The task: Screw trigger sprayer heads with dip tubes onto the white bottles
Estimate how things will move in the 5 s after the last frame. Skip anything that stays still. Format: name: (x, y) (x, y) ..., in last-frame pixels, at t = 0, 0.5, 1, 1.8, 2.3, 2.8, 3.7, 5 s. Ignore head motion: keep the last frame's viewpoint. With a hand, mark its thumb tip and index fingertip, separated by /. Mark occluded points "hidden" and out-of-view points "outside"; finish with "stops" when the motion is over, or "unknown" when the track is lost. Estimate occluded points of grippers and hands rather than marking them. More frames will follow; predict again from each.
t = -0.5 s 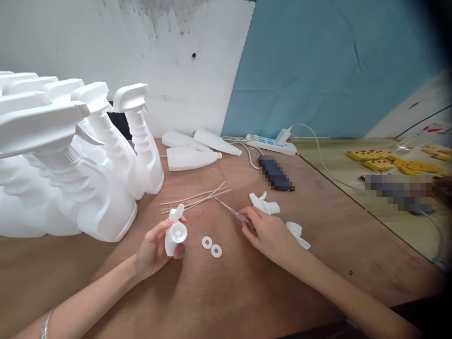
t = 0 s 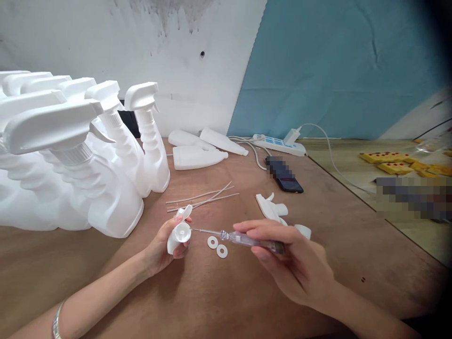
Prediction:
white trigger sprayer head: (179, 233) (182, 233) (179, 236) (177, 230) (182, 239) (184, 231) (183, 225) (189, 236)
clear-handled screwdriver: (239, 238) (207, 253) (213, 279) (218, 224) (215, 217) (221, 229) (229, 228) (223, 243)
left hand: (183, 215)/(191, 223) (187, 216)/(191, 223) (188, 220)/(193, 226) (185, 218)/(185, 227) (193, 223)/(196, 231) (196, 222)/(186, 223) (186, 217)/(184, 211) (190, 225)/(201, 226)
right hand: (255, 246)/(250, 236) (230, 288)/(228, 300) (210, 269)/(212, 280) (218, 227)/(234, 226) (214, 216)/(232, 211) (217, 235)/(224, 236) (221, 217)/(215, 202) (203, 253)/(188, 251)

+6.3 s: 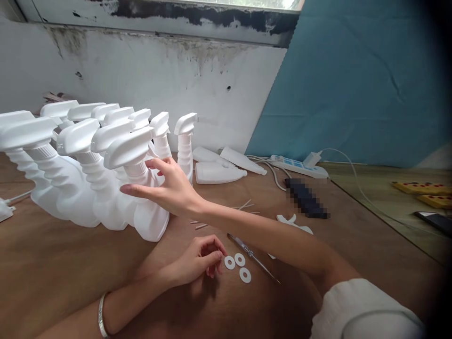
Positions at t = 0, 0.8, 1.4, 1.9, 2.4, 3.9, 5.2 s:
white plastic bottle: (150, 212) (228, 233) (235, 237) (253, 253) (237, 225) (221, 155) (221, 155)
white trigger sprayer head: (131, 151) (309, 191) (350, 191) (405, 196) (347, 185) (249, 215) (209, 254)
thin white dip tube: hidden hidden hidden hidden hidden (243, 183) (276, 231)
left hand: (227, 253)/(225, 258) (217, 246)/(201, 221) (200, 221)/(219, 246) (211, 233)/(227, 272) (204, 219)/(226, 243) (222, 248)/(227, 248) (214, 235)/(224, 269)
right hand: (121, 190)/(137, 172) (286, 177)/(285, 188) (327, 205)/(283, 205) (405, 235)/(316, 222) (305, 205)/(298, 193) (247, 204)/(243, 204) (236, 249)/(229, 251)

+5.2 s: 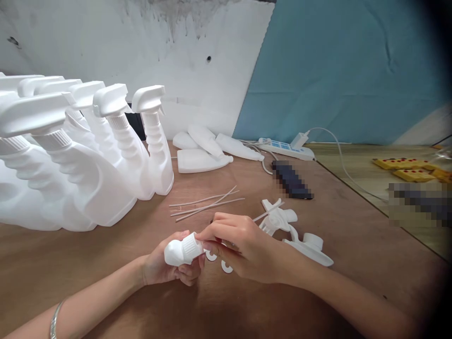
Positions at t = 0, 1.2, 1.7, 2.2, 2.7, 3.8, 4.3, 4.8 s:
clear-handled screwdriver: (238, 250) (238, 250) (249, 257) (242, 230) (247, 265) (241, 256) (253, 236) (254, 236)
white trigger sprayer head: (182, 250) (182, 275) (194, 238) (200, 234) (202, 236) (206, 238) stops
thin white dip tube: (258, 218) (239, 199) (219, 207) stops
left hand: (190, 229)/(200, 265) (190, 250)/(194, 269) (197, 246)/(187, 238) (206, 243)/(204, 230) (203, 242)/(207, 230) (204, 244)/(211, 233) (206, 243)/(212, 232) (202, 244)/(211, 236)
right hand: (210, 244)/(202, 247) (210, 210)/(195, 213) (218, 221)/(218, 222) (244, 236)/(230, 217) (247, 282)/(268, 310) (238, 259)/(251, 283) (245, 243)/(264, 243) (247, 242)/(266, 240)

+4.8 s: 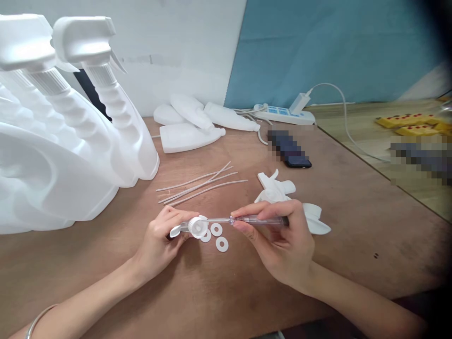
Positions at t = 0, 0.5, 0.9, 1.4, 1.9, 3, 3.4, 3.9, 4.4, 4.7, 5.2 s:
clear-handled screwdriver: (247, 220) (249, 217) (241, 238) (246, 227) (257, 244) (259, 270) (254, 256) (242, 216) (241, 202) (236, 211) (236, 224)
white trigger sprayer head: (191, 227) (197, 230) (196, 230) (200, 233) (210, 237) (285, 187) (281, 185) stops
bunch of thin white dip tubes: (196, 183) (196, 183) (196, 183) (196, 183) (196, 183) (196, 183) (196, 183) (202, 181) (193, 186) (191, 185) (169, 194)
left hand: (193, 230)/(201, 219) (191, 230)/(206, 221) (190, 228)/(205, 219) (192, 233)/(207, 221) (191, 240)/(209, 230) (267, 198)/(265, 188) (249, 206)/(251, 178) (203, 198)/(202, 179) (176, 194)/(181, 193) (186, 194)/(192, 185) (209, 181)/(209, 181)
right hand: (241, 224)/(263, 221) (243, 219)/(265, 215) (238, 240)/(257, 253) (239, 232)/(258, 232) (253, 248)/(268, 261) (246, 275)/(272, 299) (246, 263)/(259, 282) (239, 214)/(248, 214) (244, 201)/(249, 202) (239, 209)/(244, 210) (241, 231)/(246, 237)

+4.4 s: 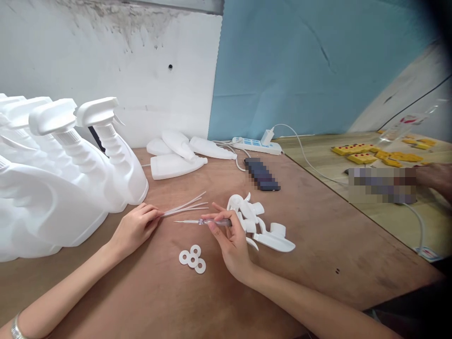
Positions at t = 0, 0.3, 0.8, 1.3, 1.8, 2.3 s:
clear-handled screwdriver: (205, 222) (200, 229) (198, 240) (195, 243) stops
bunch of thin white dip tubes: (177, 210) (174, 208) (154, 217) stops
left hand: (159, 218)/(164, 217) (168, 217)/(174, 208) (190, 205)/(190, 205) (197, 207)/(201, 196) (196, 205)/(201, 200) (197, 205)/(200, 204)
right hand: (212, 221)/(216, 223) (207, 228)/(211, 230) (208, 248)/(209, 253) (205, 252)/(206, 256) stops

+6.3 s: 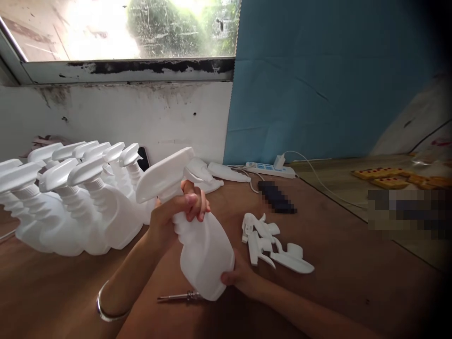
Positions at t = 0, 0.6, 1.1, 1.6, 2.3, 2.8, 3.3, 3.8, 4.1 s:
white bottle with trigger sprayer: (198, 240) (200, 254) (183, 258) (187, 255) (181, 257) stops
left hand: (196, 198)/(181, 216) (199, 227)/(176, 240) (138, 225)/(140, 233) (143, 220)/(145, 229) (138, 221)/(139, 234) (138, 219)/(141, 229) stops
right hand: (223, 285)/(205, 251) (220, 295)/(206, 258) (215, 279)/(206, 254) unknown

